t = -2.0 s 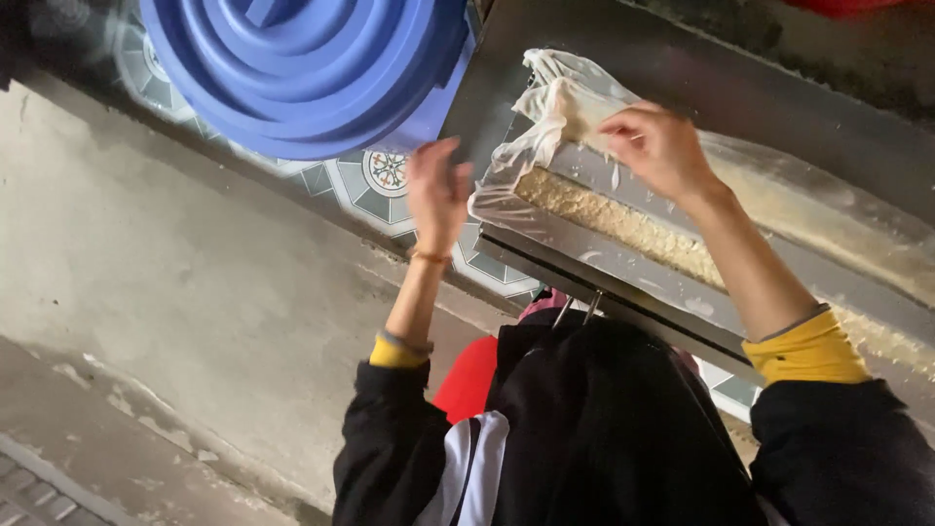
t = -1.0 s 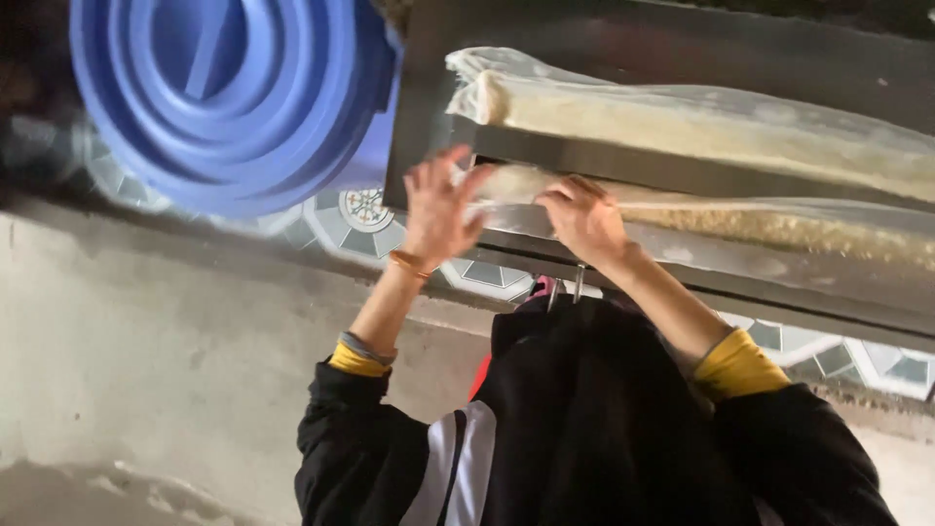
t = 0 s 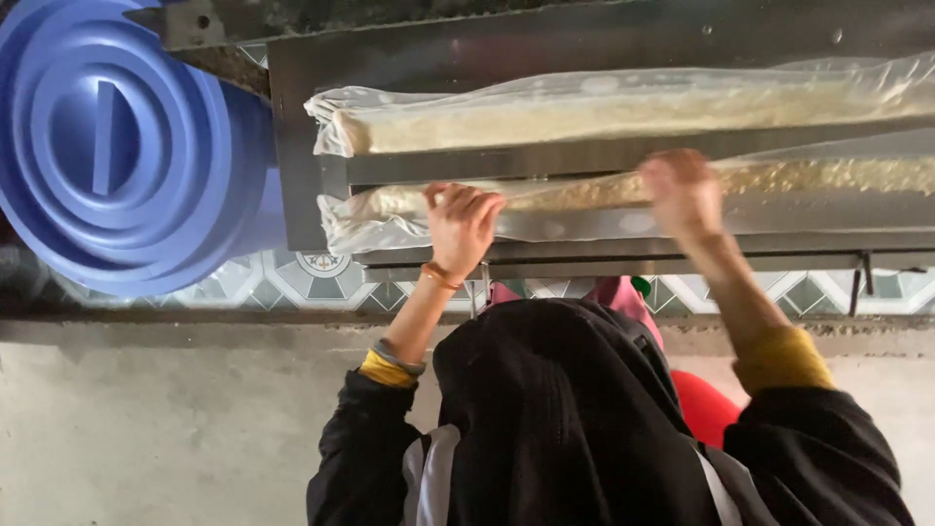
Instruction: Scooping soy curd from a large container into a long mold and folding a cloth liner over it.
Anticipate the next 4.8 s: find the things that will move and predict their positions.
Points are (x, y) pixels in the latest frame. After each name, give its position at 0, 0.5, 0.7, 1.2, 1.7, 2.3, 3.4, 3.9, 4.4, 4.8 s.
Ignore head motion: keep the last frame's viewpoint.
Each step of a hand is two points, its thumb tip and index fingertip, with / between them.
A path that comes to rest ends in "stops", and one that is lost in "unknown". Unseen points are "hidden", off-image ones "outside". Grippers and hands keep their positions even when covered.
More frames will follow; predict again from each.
white mesh cloth liner: (687, 190) (687, 193) (678, 197) (653, 199) (635, 213) (680, 195) (676, 209) (676, 209) (638, 185) (678, 188)
left hand: (505, 200)/(505, 204) (660, 187)/(658, 194) (646, 184)/(643, 193) (625, 175)/(620, 178) (610, 235)/(613, 234) (749, 95)/(784, 65) outside (855, 229)/(871, 221) (370, 232)/(381, 209) (337, 208)/(340, 215)
right hand: (637, 177)/(645, 176) (703, 194)/(707, 167) (806, 169)/(801, 173) outside outside outside outside outside unknown

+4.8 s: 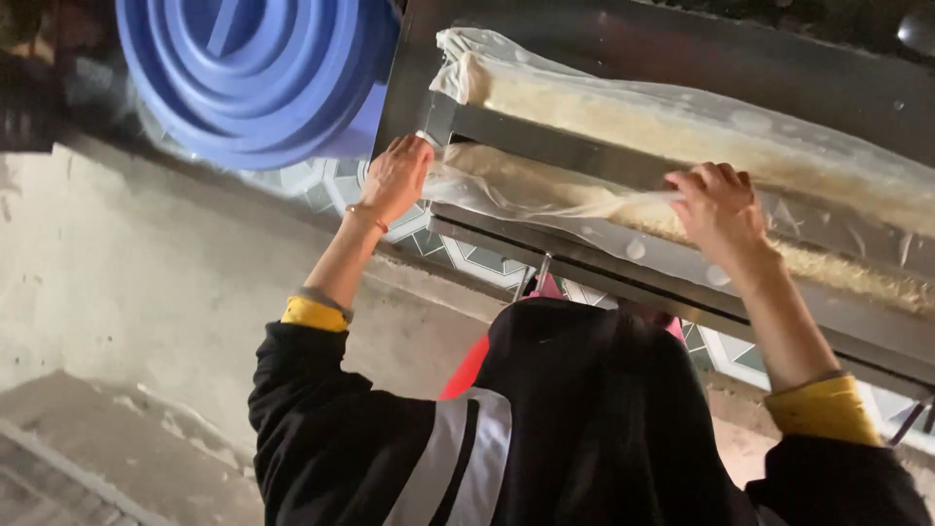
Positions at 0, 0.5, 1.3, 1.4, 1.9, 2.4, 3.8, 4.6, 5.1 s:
blue round plastic lid: (234, 29) (234, 29) (234, 29) (234, 29) (234, 29) (234, 29) (234, 29) outside outside
white mesh cloth liner: (760, 256) (748, 239) (751, 244) (777, 253) (780, 256) (755, 252) (774, 265) stops
left hand: (423, 156)/(424, 163) (394, 84)/(395, 70) (430, 191)/(436, 181) (427, 181)/(433, 174) (418, 173)/(422, 167) (397, 164)/(401, 154) (344, 149)/(322, 109) (232, 135)/(173, 62) outside
right hand: (674, 201)/(671, 180) (724, 146)/(722, 134) (517, 228)/(517, 206) (531, 216)/(535, 195) (723, 254)/(711, 255) outside unknown

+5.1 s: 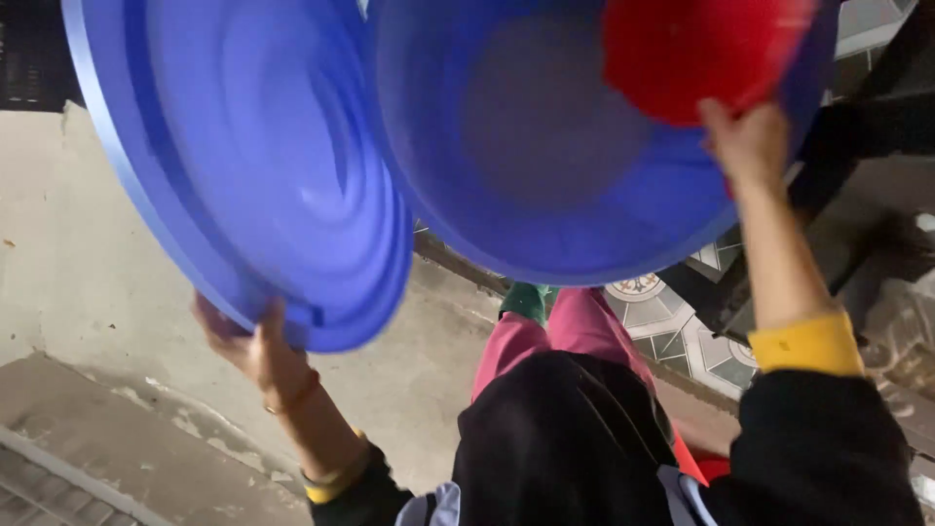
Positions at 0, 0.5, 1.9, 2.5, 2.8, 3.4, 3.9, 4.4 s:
blue round plastic lid: (248, 146) (351, 252) (545, 40) (556, 65) (565, 69) (543, 131) stops
red plastic scoop with handle: (701, 44) (603, 131) (870, 300) outside outside outside outside outside
left hand: (277, 295)/(208, 268) (337, 317)/(297, 310) (597, 259)/(603, 213) (677, 242)/(703, 186) (696, 257)/(718, 200) (701, 344)/(709, 317) (899, 487)/outside (912, 495)/outside
right hand: (709, 109)/(727, 99) (622, 138)/(611, 103) (881, 443)/(868, 439) outside outside outside outside outside

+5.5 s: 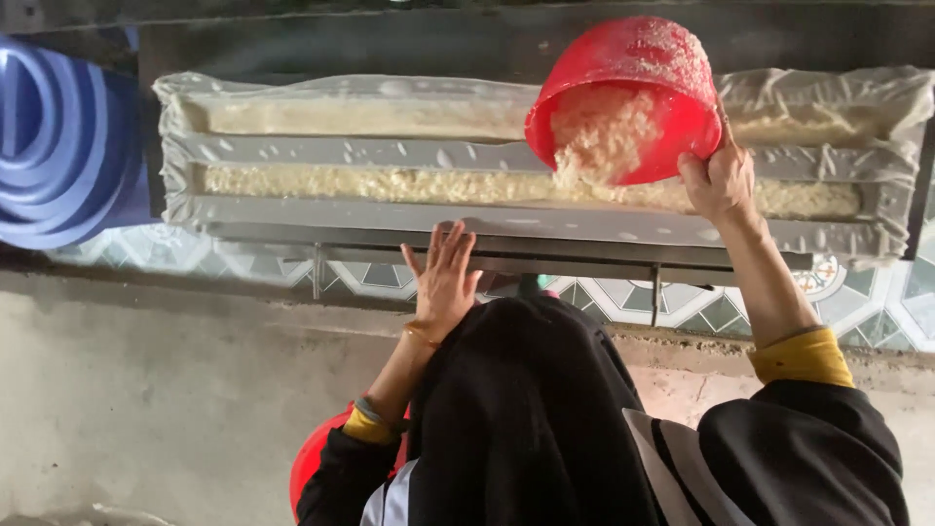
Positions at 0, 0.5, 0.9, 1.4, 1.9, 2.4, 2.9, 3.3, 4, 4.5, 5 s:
red plastic scoop with handle: (625, 102) (747, 106) (863, 131) outside (903, 144) (704, 118) (563, 113) (506, 124) (364, 108) (251, 119) (207, 113)
left hand: (479, 269)/(473, 233) (509, 264)/(513, 226) (521, 262)/(529, 225) (524, 264)/(530, 227) (526, 272)/(531, 233) (516, 272)/(517, 235) (482, 271)/(479, 234) (419, 269)/(400, 225) (315, 277)/(292, 243) (299, 244)/(270, 208) (259, 219)/(228, 196)
right hand: (679, 154)/(695, 137) (815, 172)/(855, 106) (927, 203)/outside outside (934, 235)/outside (757, 191)/(785, 143) (617, 165)/(635, 152) (553, 175)/(573, 155) (412, 166)/(419, 138) (301, 172)/(308, 131) (264, 157)/(279, 123)

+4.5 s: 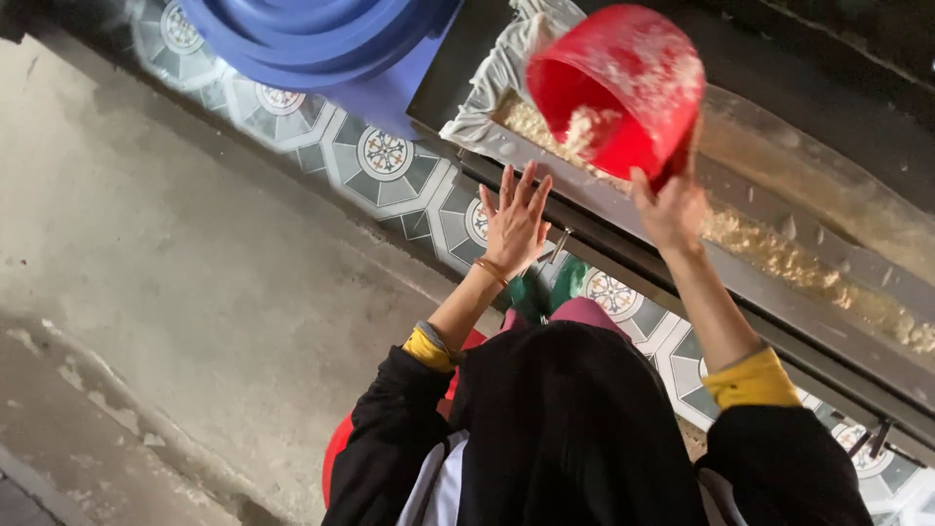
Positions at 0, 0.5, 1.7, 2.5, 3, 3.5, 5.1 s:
blue round plastic lid: (304, 22) (304, 22) (304, 22) (304, 22) (304, 22) outside hidden
red plastic scoop with handle: (617, 94) (556, 58) (606, 86) (834, 216) (823, 224) (597, 157) (408, 3)
left hand: (545, 225)/(548, 179) (529, 183)/(512, 145) (571, 197)/(558, 154) (525, 174)/(535, 164) (355, 96)/(329, 34) (305, 64)/outside unknown
right hand: (623, 168)/(671, 137) (582, 130)/(617, 106) (638, 155)/(675, 140) (836, 295)/(893, 286) (744, 294)/(827, 299) (528, 243)/(541, 224) (428, 10)/(448, 7)

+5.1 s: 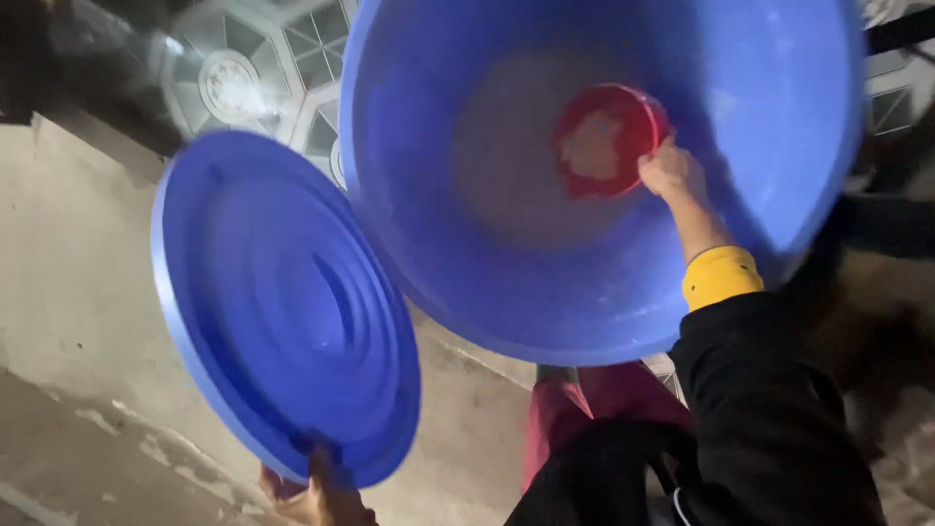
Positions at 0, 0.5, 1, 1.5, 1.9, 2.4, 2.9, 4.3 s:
blue round plastic lid: hidden (473, 134) (593, 134) (578, 136) stops
red plastic scoop with handle: (609, 140) (755, 278) outside outside outside outside outside outside
right hand: (647, 159)/(670, 150) (823, 350)/(814, 358) outside outside outside outside outside outside

